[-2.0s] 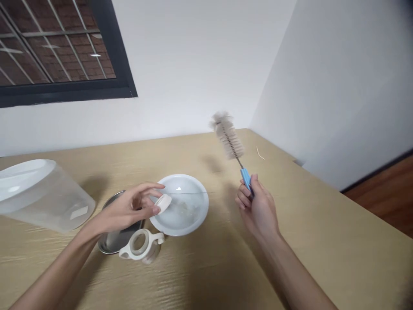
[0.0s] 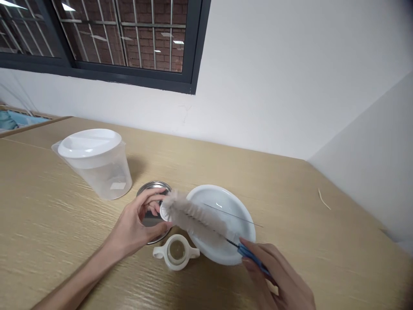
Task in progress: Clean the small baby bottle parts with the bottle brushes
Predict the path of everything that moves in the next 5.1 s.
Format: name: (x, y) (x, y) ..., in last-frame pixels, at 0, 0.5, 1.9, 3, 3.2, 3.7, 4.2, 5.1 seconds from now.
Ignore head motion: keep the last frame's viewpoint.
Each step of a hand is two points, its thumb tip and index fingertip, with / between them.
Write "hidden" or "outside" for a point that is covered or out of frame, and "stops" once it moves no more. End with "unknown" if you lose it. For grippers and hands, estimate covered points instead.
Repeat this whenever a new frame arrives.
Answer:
large bottle brush with blue handle: (216, 233) (221, 228) (227, 230) (232, 227) (219, 231) (219, 236) (221, 244) (222, 233)
white screw ring: (167, 209) (167, 207) (167, 211) (167, 211) (166, 211) (166, 212) (168, 222) (167, 211)
left hand: (171, 223)/(166, 192) (169, 219)/(165, 192) (169, 223)/(170, 201) (167, 221)/(169, 203) (167, 221)/(169, 206) (168, 224)/(170, 199) (167, 233)/(174, 213) (167, 223)/(167, 203)
right hand: (250, 259)/(241, 242) (251, 257)/(243, 239) (257, 257)/(246, 240) (257, 254)/(247, 238) (253, 260)/(242, 241) (254, 262)/(241, 244) (246, 259)/(246, 251) (255, 256)/(246, 243)

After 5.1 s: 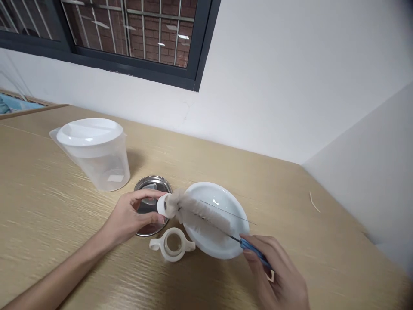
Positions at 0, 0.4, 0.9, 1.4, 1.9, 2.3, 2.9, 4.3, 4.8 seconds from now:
large bottle brush with blue handle: (218, 229) (221, 228) (216, 229) (222, 225) (232, 219) (230, 221) (220, 229) (237, 221) (231, 225)
left hand: (165, 216)/(166, 197) (166, 216)/(166, 199) (167, 217)/(168, 200) (166, 213)/(168, 198) (167, 213)/(172, 203) (166, 209)/(172, 200) (166, 214)/(166, 192) (168, 216)/(162, 188) (165, 216)/(165, 191)
right hand: (249, 252)/(241, 239) (248, 250)/(243, 240) (242, 251)/(238, 243) (244, 248)/(239, 240) (252, 247)/(248, 238) (248, 248)/(245, 239) (244, 252)/(240, 242) (259, 247)/(253, 240) (253, 248)/(247, 241)

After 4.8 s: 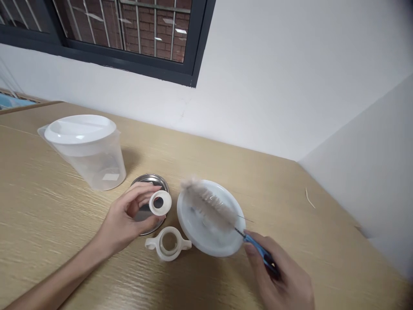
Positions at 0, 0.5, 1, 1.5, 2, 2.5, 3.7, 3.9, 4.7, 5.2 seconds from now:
large bottle brush with blue handle: (227, 222) (218, 228) (216, 229) (220, 227) (223, 226) (227, 225) (226, 226) (216, 230) (207, 238) (221, 228)
white screw ring: (160, 203) (158, 205) (157, 205) (157, 208) (158, 210) (160, 205) (162, 207) (161, 208) (153, 209) (159, 207)
left hand: (161, 215)/(160, 189) (162, 219)/(157, 192) (161, 222)/(153, 196) (156, 219)/(156, 204) (157, 223)/(156, 206) (164, 215)/(156, 189) (163, 219)/(159, 189) (162, 219)/(159, 192) (156, 221)/(150, 199) (158, 219)/(153, 197)
right hand: (249, 246)/(244, 238) (242, 250)/(236, 241) (241, 249)/(235, 240) (244, 249)/(239, 237) (245, 250)/(239, 239) (248, 249)/(243, 240) (245, 250)/(239, 240) (242, 250)/(237, 239) (234, 257)/(230, 245) (241, 250)/(236, 242)

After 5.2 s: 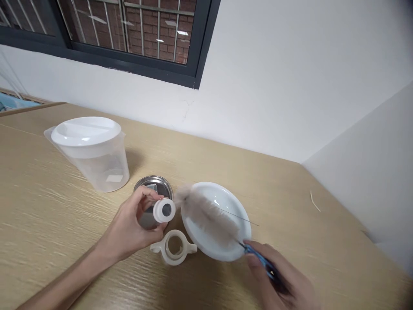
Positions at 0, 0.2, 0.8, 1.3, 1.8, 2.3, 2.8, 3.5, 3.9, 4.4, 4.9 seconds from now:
large bottle brush with blue handle: (227, 232) (218, 236) (225, 238) (234, 229) (227, 233) (246, 221) (254, 219) (288, 202) (296, 203) stops
white screw ring: (164, 210) (163, 210) (169, 212) (170, 215) (167, 208) (148, 191) (146, 206) (149, 208) stops
clear silicone nipple: hidden hidden hidden hidden hidden hidden (211, 221) (211, 221) (216, 214) (221, 206) (227, 197)
left hand: (163, 223)/(158, 201) (167, 224)/(157, 199) (169, 227)/(159, 194) (172, 231)/(162, 197) (164, 220)/(158, 193) (150, 200)/(148, 179) (145, 209)/(149, 195) (197, 211)/(185, 218) (227, 222)/(222, 217) (226, 229)/(218, 215) (240, 211)/(235, 202)
right hand: (248, 255)/(243, 247) (240, 257)/(235, 247) (253, 257)/(247, 248) (256, 255)/(251, 247) (247, 255)/(243, 246) (266, 245)/(262, 239) (276, 245)/(273, 238) (309, 232)/(297, 229) (319, 234)/(304, 230) stops

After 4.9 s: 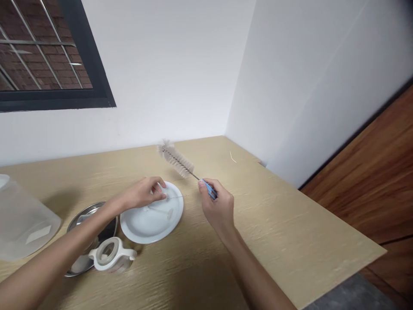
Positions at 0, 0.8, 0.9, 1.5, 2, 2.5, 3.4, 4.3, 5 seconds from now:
large bottle brush with blue handle: (187, 170) (148, 212) (151, 209) (148, 217) (153, 211) (158, 210) (154, 216) stops
clear silicone nipple: (159, 189) (112, 214) (112, 215) (108, 222) stops
left hand: (165, 195)/(165, 190) (109, 219)/(98, 202) (105, 219)/(92, 205) (101, 225)/(86, 218) (100, 226)/(87, 219) (100, 226)/(88, 219) (101, 227)/(90, 220) (100, 226)/(89, 219) (99, 227)/(85, 219)
right hand: (202, 184)/(200, 184) (169, 217)/(166, 213) (170, 216)/(166, 212) (168, 219)/(165, 215) (167, 219)/(166, 215) (172, 218)/(170, 213) (171, 222)/(167, 215) stops

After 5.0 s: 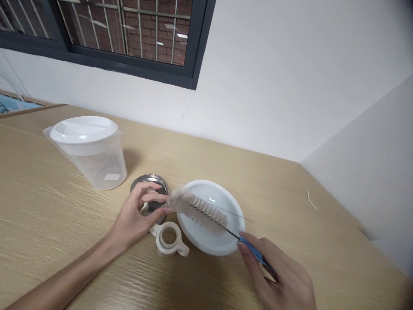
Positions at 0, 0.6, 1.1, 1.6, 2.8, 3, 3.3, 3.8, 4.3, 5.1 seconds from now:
large bottle brush with blue handle: (221, 226) (219, 227) (238, 218) (242, 216) (230, 224) (217, 227) (238, 218) stops
clear silicone nipple: (172, 202) (172, 203) (172, 203) (168, 200) (171, 201) (170, 203) (169, 202) (165, 202) (164, 196) (171, 198)
left hand: (170, 206)/(157, 189) (171, 205)/(158, 190) (172, 205)/(159, 189) (168, 205)/(169, 188) (168, 205)/(165, 184) (168, 206)/(165, 186) (168, 206)/(166, 189) (167, 207)/(171, 194) (167, 202)/(169, 186) (166, 203)/(165, 193)
right hand: (244, 249)/(241, 237) (244, 250)/(240, 240) (257, 242)/(256, 235) (262, 238)/(260, 237) (250, 246)/(247, 240) (245, 247)/(241, 240) (259, 241)/(256, 236) (258, 240)/(254, 235) stops

